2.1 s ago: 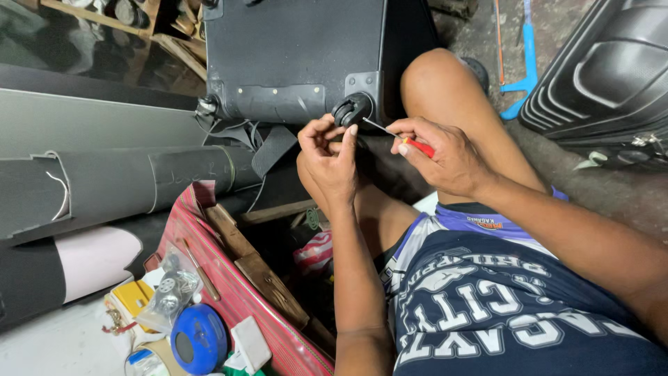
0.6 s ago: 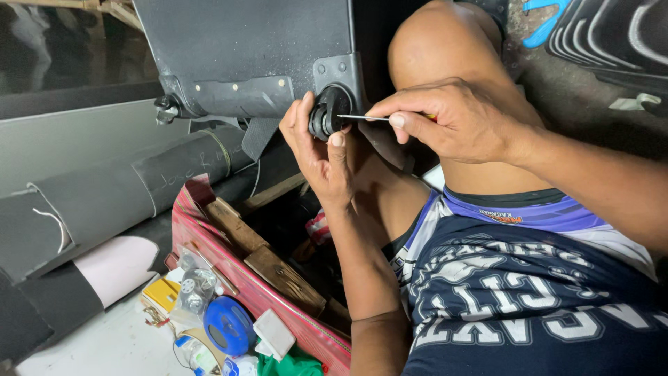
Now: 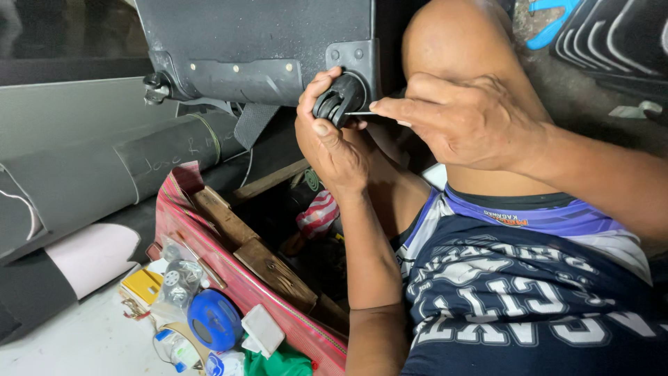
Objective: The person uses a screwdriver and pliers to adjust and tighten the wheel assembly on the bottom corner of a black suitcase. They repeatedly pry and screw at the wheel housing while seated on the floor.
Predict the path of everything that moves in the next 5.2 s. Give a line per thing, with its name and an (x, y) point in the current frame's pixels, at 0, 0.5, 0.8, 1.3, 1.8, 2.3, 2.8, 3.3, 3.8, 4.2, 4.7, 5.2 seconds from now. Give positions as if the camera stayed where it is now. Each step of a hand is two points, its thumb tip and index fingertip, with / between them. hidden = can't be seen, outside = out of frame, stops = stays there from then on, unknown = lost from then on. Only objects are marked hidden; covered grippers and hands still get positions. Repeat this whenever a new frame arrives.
red-handled screwdriver: (405, 114) (402, 112) (408, 107) (426, 105) (440, 124) (430, 120) (432, 122) (424, 116) (411, 148) (421, 124) (413, 131) (415, 130)
black suitcase caster wheel: (338, 101) (340, 96) (351, 89) (359, 90) (359, 97) (346, 113) (347, 116) (349, 115) (344, 112) (346, 109) (345, 108) (353, 91)
left hand: (318, 129)/(329, 85) (312, 131)/(324, 83) (316, 125)/(334, 80) (323, 131)/(340, 87) (326, 124)/(345, 78) (307, 106)/(357, 86) (304, 113)/(356, 85) (300, 111)/(359, 91) (299, 117)/(349, 90) (297, 111)/(351, 88) (300, 111)/(351, 87) (228, 216)/(269, 210)
right hand: (404, 120)/(374, 106) (415, 126)/(366, 111) (408, 115)/(372, 110) (425, 114)/(398, 100) (425, 126)/(400, 111) (424, 123)/(390, 120) (418, 127)/(386, 117) (420, 123)/(377, 121) (408, 152)/(378, 126) (409, 131)/(375, 122) (407, 140)/(375, 121) (404, 128)/(386, 110)

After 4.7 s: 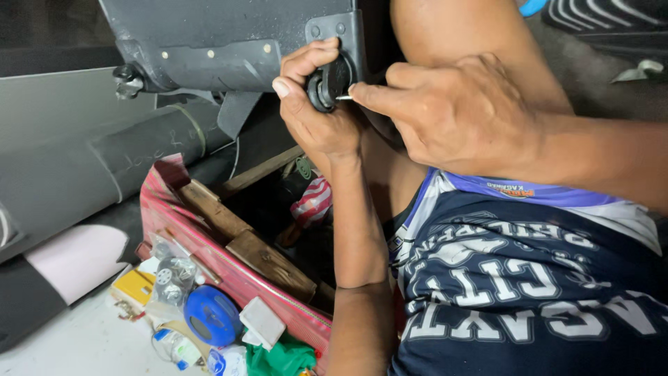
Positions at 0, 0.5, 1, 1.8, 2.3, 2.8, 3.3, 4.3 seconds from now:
red-handled screwdriver: (402, 100) (404, 100) (412, 75) (409, 68) (400, 70) (395, 76) (398, 82) (410, 66)
black suitcase caster wheel: (330, 84) (337, 66) (337, 66) (327, 67) (320, 77) (323, 79) (326, 80) (333, 70)
left hand: (278, 87)/(332, 58) (214, 207)/(257, 198) (356, 117)/(326, 107) (307, 76)/(300, 40) (287, 86)/(304, 44) (286, 93)/(306, 45) (289, 96)/(310, 52) (285, 78)/(321, 54)
right hand: (396, 111)/(360, 93) (392, 99)/(372, 80) (394, 77)/(373, 45) (390, 70)/(368, 48) (387, 70)/(357, 57) (382, 80)/(346, 64) (393, 89)/(348, 71) (402, 72)/(358, 61)

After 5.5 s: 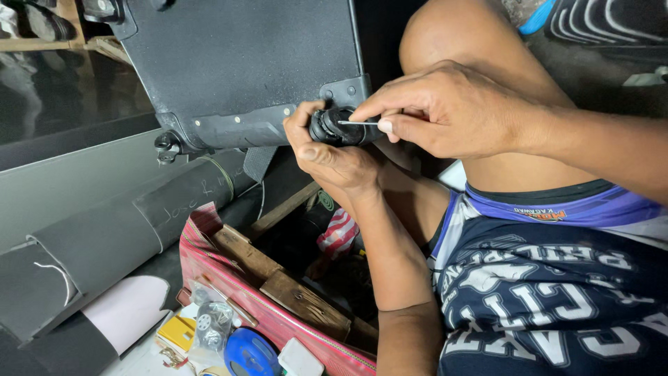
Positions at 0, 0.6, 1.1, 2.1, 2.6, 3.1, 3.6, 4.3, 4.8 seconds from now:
red-handled screwdriver: (409, 123) (413, 104) (428, 97) (413, 95) (406, 91) (406, 118) (433, 110) (421, 128) (415, 121)
black suitcase caster wheel: (336, 125) (344, 127) (351, 134) (351, 126) (354, 131) (338, 128) (342, 117) (346, 124) (343, 126)
left hand: (302, 148)/(323, 108) (305, 124)/(337, 114) (311, 130)/(334, 107) (301, 121)/(333, 112) (307, 119)/(334, 111) (297, 135)/(325, 116) (313, 131)/(330, 108) (318, 137)/(336, 124) (309, 143)/(336, 125)
right hand: (387, 124)/(356, 117) (400, 111)/(368, 116) (413, 100)/(391, 88) (402, 107)/(363, 110) (406, 128)/(366, 112) (393, 126)/(352, 108) (400, 113)/(372, 99) (407, 141)/(379, 113) (405, 146)/(372, 107)

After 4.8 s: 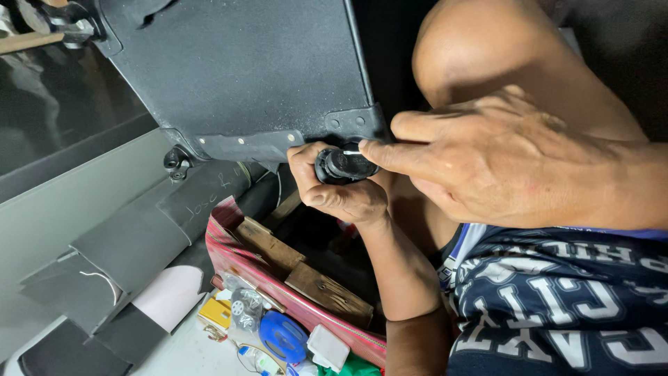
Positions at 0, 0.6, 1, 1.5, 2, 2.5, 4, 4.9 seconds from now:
red-handled screwdriver: (423, 157) (420, 165) (425, 164) (427, 165) (430, 175) (428, 140) (421, 159) (425, 144)
black suitcase caster wheel: (343, 165) (346, 168) (353, 163) (352, 161) (353, 164) (356, 159) (347, 151) (351, 155)
left hand: (310, 200)/(336, 156) (317, 204)/(330, 160) (306, 183)/(338, 150) (300, 175)/(332, 157) (304, 177)/(330, 160) (307, 183)/(334, 155) (297, 162)/(335, 133) (301, 177)/(332, 138)
right hand: (413, 184)/(374, 144) (428, 181)/(381, 146) (445, 185)/(382, 150) (447, 180)/(382, 150) (440, 200)/(385, 160) (409, 151)/(371, 149) (427, 160)/(377, 144) (416, 157)/(378, 135)

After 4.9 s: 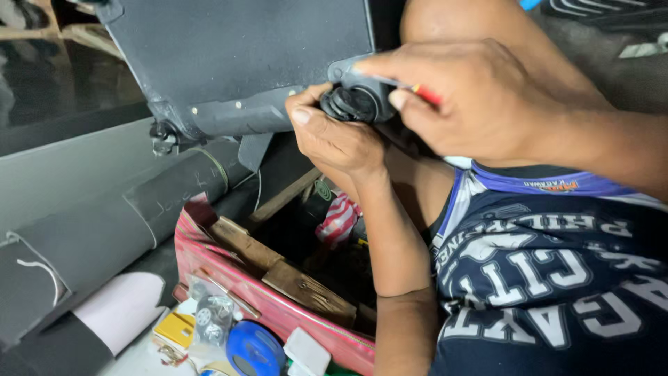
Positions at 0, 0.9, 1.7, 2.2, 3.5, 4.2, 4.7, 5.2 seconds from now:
red-handled screwdriver: (415, 90) (431, 106) (427, 99) (428, 93) (436, 51) (453, 40) (467, 32) (467, 78)
black suitcase caster wheel: (349, 104) (356, 111) (360, 109) (361, 100) (370, 102) (364, 107) (361, 111) (353, 100)
left hand: (303, 113)/(331, 94) (312, 106)/(338, 101) (311, 91)/(335, 97) (308, 91)/(336, 84) (322, 80)/(341, 84) (323, 79)/(340, 75) (319, 102)/(342, 85) (351, 124)/(307, 71)
right hand: (407, 104)/(376, 79) (411, 113)/(383, 106) (420, 107)/(383, 97) (417, 113)/(382, 95) (424, 69)/(409, 65) (419, 53)/(390, 60) (457, 52)/(419, 27) (448, 91)/(433, 57)

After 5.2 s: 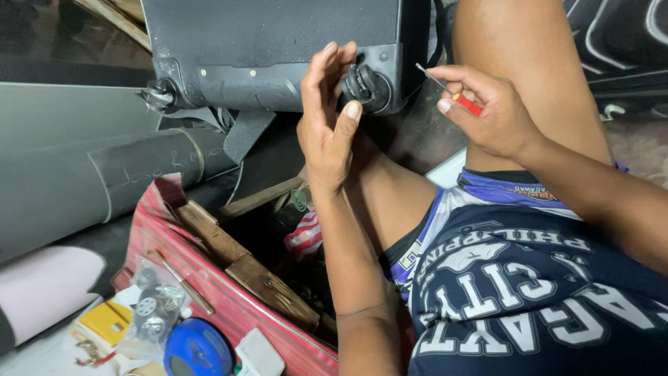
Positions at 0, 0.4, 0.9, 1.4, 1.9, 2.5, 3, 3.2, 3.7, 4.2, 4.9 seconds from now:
red-handled screwdriver: (456, 96) (439, 101) (446, 98) (424, 105) (413, 126) (407, 118) (408, 128) (405, 126) (396, 123) (419, 126) (427, 121)
black suitcase caster wheel: (364, 87) (358, 88) (349, 97) (359, 92) (355, 102) (344, 110) (344, 104) (343, 110) (348, 109) (359, 94) (368, 94)
left hand: (360, 104)/(328, 55) (391, 135)/(322, 47) (359, 111)/(325, 90) (358, 108)/(337, 90) (335, 110)/(338, 101) (311, 116)/(327, 108) (313, 105)/(334, 93) (306, 111)/(334, 97) (312, 104)/(340, 98) (326, 89)/(354, 82) (337, 88)/(359, 81)
right hand: (440, 104)/(431, 74) (426, 112)/(415, 82) (432, 105)/(421, 79) (412, 108)/(393, 87) (402, 132)/(380, 109) (395, 124)/(368, 115) (404, 136)/(372, 120) (398, 123)/(378, 129) (394, 127)/(366, 138) (407, 118)/(382, 115) (408, 122)/(383, 131)

